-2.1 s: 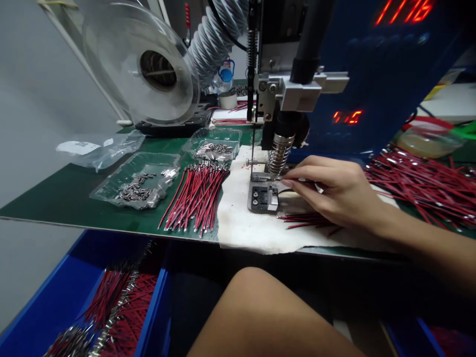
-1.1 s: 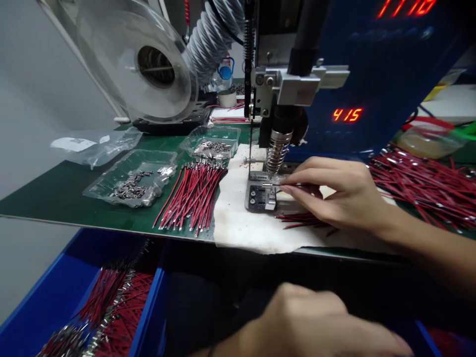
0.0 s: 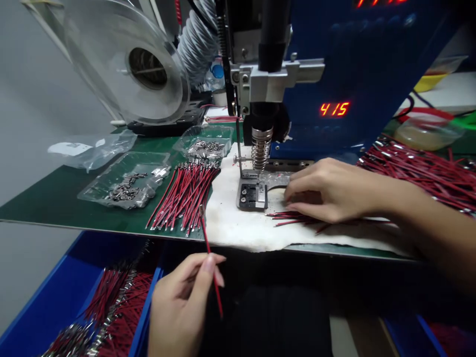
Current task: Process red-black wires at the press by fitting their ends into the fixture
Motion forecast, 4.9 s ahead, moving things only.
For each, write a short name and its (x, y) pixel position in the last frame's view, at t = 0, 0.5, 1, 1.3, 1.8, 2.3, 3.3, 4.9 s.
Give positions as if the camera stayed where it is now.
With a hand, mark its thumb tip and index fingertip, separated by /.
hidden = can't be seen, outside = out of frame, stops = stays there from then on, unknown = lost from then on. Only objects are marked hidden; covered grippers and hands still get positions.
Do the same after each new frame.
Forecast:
red-black wire with metal connector: (210, 260) (185, 215) hidden hidden hidden hidden hidden hidden
red-black wire: hidden hidden (304, 206) (304, 203) (295, 184) (294, 185) (317, 174) (291, 180)
left hand: (213, 257)/(221, 266) (193, 227)/(177, 253) (200, 190)/(186, 207) (190, 183)/(174, 203) (149, 186)/(138, 183) (143, 193)/(138, 190) (228, 174)/(226, 175) unknown
right hand: (290, 206)/(291, 210) (290, 213)/(283, 216) (287, 204)/(286, 211) (284, 203)/(282, 207) (272, 184)/(269, 185) (276, 186)/(267, 189) (311, 186)/(314, 188) (268, 185)/(276, 189)

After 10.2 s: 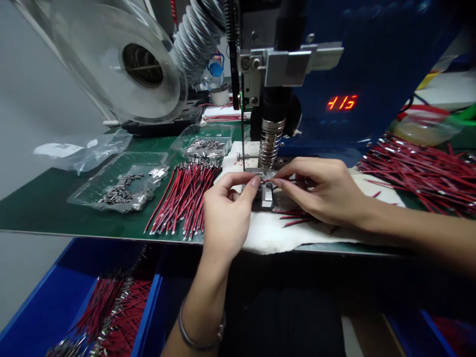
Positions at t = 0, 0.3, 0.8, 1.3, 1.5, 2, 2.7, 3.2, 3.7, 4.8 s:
left hand: (262, 178)/(259, 180) (260, 177)/(258, 180) (261, 179)/(259, 183) (261, 178)/(259, 183) (258, 176)/(254, 182) (248, 169)/(246, 193) stops
right hand: (278, 182)/(277, 184) (278, 182)/(277, 182) (280, 184)/(274, 187) (283, 183)/(275, 189) (284, 183)/(276, 189) (282, 184)/(275, 188) (283, 185)/(276, 187) (285, 185)/(278, 189) (285, 179)/(279, 181) (286, 177)/(279, 183)

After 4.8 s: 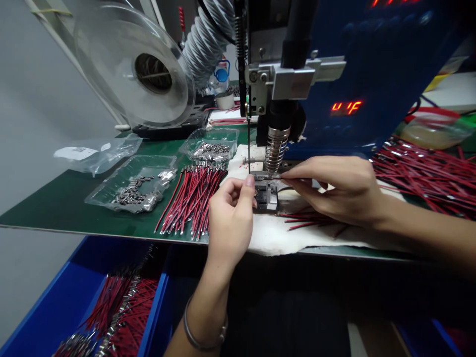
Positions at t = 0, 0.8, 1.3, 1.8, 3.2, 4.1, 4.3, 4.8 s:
red-black wire: (306, 179) (308, 192) (310, 206) (301, 212) hidden hidden hidden hidden
small metal connector: (266, 178) (270, 186) (276, 197) (266, 205) hidden hidden hidden hidden
left hand: (256, 175)/(252, 196) (268, 204)/(281, 212) (305, 211)/(314, 226) (299, 216)/(309, 226) (193, 174)/(188, 180) (201, 177)/(195, 183) stops
right hand: (291, 180)/(284, 186) (293, 193)/(292, 197) (296, 202)/(301, 208) (292, 209)/(291, 214) (298, 214)/(312, 220) (297, 217)/(314, 222) stops

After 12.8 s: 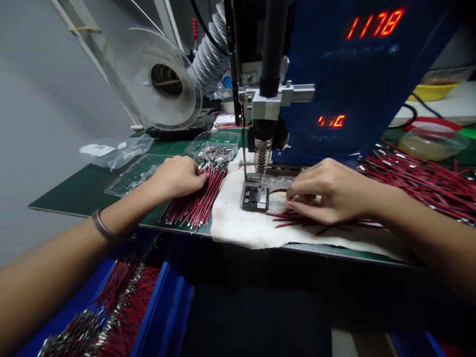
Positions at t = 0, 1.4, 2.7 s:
small bunch of red-black wires with connectors: (196, 197) (196, 197) (198, 184)
left hand: (209, 176)/(195, 186) (214, 176)/(197, 187) (201, 167)/(196, 174)

